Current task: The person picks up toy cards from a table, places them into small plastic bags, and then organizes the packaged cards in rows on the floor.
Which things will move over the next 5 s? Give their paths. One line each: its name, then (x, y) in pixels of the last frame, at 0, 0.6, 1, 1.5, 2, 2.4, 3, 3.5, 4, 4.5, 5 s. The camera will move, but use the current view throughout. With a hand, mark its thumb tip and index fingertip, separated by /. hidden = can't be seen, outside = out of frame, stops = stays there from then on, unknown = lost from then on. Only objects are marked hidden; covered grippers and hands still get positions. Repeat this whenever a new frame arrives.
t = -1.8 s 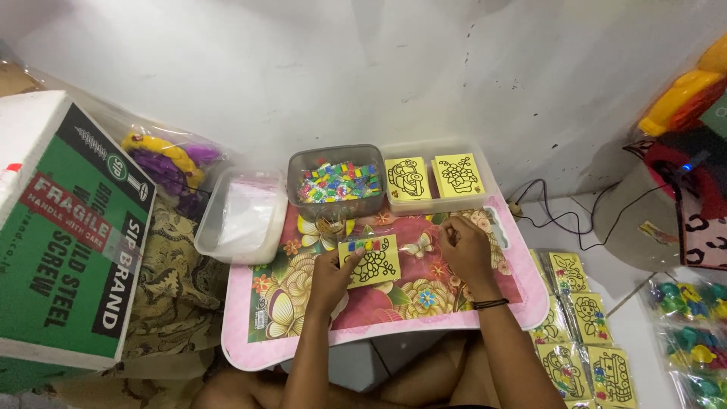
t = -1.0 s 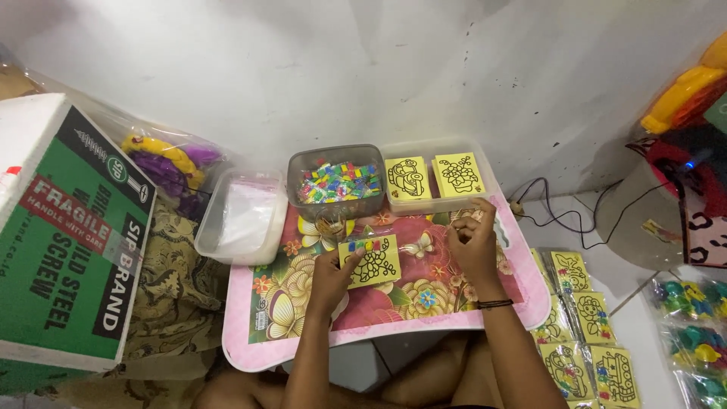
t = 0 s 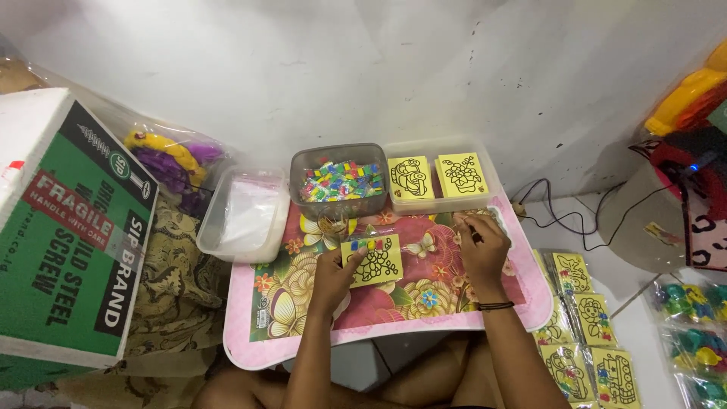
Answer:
yellow flower picture card with colored pieces: (373, 259) (371, 260) (366, 253) (365, 253) (366, 254) (366, 256) (368, 255) (366, 253) (387, 267) (382, 263) (388, 276)
small clear plastic bag: (449, 232) (438, 236) (419, 236) (416, 234) (410, 235) (407, 249) (401, 250) (397, 240) (389, 252) (382, 254) (388, 268)
left hand: (364, 250)/(363, 266) (360, 247)/(362, 263) (352, 240)/(356, 253) (349, 242)/(353, 254) (352, 242)/(355, 255) (355, 243)/(357, 255) (355, 244)/(355, 256) (352, 241)/(355, 256) (373, 261)/(371, 249) (357, 249)/(360, 254) (362, 254)/(353, 241)
right hand: (458, 218)/(457, 221) (450, 226)/(458, 216) (439, 230)/(441, 226) (443, 227)/(446, 226) (393, 246)/(394, 240) (389, 256)/(394, 249) (398, 246)/(384, 248) (397, 261)/(427, 209) (410, 245)/(434, 209) (406, 258)/(419, 213) (403, 260)/(401, 231)

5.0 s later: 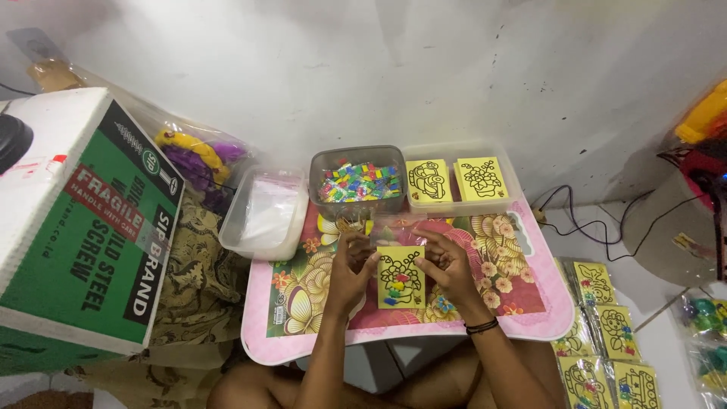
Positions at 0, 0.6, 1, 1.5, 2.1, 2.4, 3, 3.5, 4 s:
yellow flower picture card with colored pieces: (401, 276) (406, 277) (409, 280) (413, 279) (411, 275) (411, 274) (412, 264) (481, 265) (635, 302)
small clear plastic bag: (401, 268) (406, 274) (409, 278) (413, 278) (411, 274) (411, 273) (412, 264) (481, 265) (635, 302)
left hand: (376, 255)/(367, 241) (380, 250)/(383, 250) (382, 254)/(384, 256) (382, 259)/(382, 266) (374, 249)/(380, 264) (380, 256)/(388, 261) (384, 257)/(386, 272) (375, 262)/(375, 270) (366, 272)/(365, 280)
right hand: (417, 261)/(415, 232) (417, 257)/(418, 248) (428, 246)/(425, 253) (427, 242)/(421, 254) (432, 236)/(424, 250) (432, 237)/(424, 250) (426, 246)/(437, 223) (500, 251)/(515, 237) (666, 299)/(686, 294)

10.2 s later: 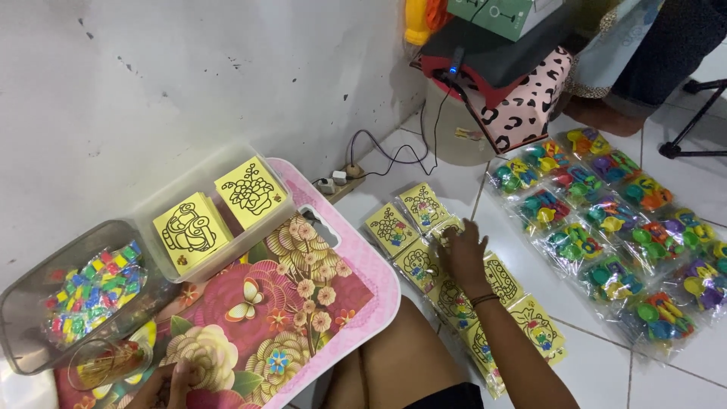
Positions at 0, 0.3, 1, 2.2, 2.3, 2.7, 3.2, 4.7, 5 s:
right hand: (440, 247)/(445, 237) (409, 279)/(409, 258) (437, 305)/(434, 283) (472, 362)/(473, 330) (473, 359)/(474, 331) (473, 360)/(472, 329) (463, 355)/(475, 319) (500, 307)/(536, 296) (503, 304)/(542, 300)

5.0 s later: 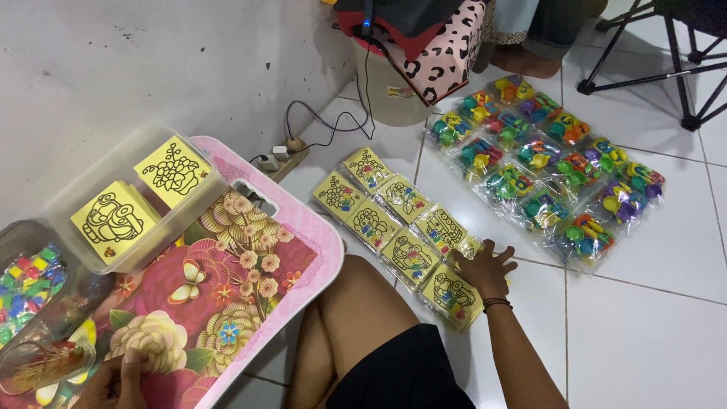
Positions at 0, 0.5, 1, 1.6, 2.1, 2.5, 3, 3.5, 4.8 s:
right hand: (453, 253)/(488, 245) (459, 256)/(486, 244) (464, 255)/(476, 238) (478, 254)/(497, 240) (481, 268)/(506, 252) (443, 323)/(432, 296) (442, 329)/(441, 300) (442, 322)/(436, 291) (430, 245)/(434, 213)

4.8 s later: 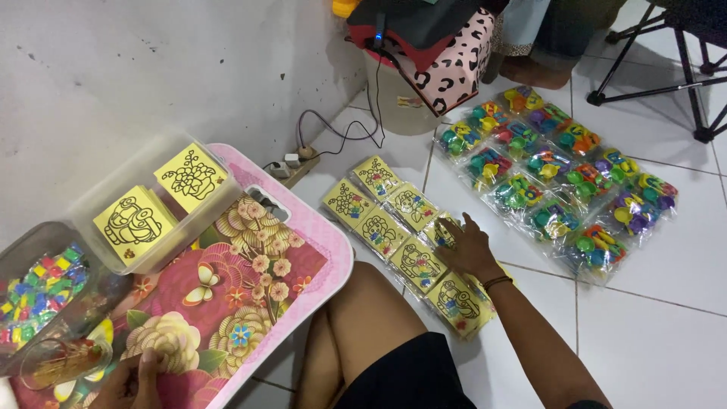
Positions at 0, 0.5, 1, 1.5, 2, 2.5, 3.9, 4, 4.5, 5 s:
small clear plastic bag: hidden hidden hidden hidden outside outside outside outside outside (159, 299)
left hand: (148, 353)/(155, 367) (150, 356)/(154, 364) (151, 357)/(155, 362) (154, 368)/(159, 368) (150, 385)/(160, 389) outside outside outside outside (140, 339)/(142, 326)
right hand: (438, 251)/(442, 220) (430, 243)/(427, 213) (402, 227)/(396, 219) (335, 211)/(328, 196) (164, 323)/(181, 319) (158, 317)/(182, 308) (179, 293)/(200, 290) (175, 295)/(195, 292) (167, 265)/(190, 288) (175, 268)/(164, 273)

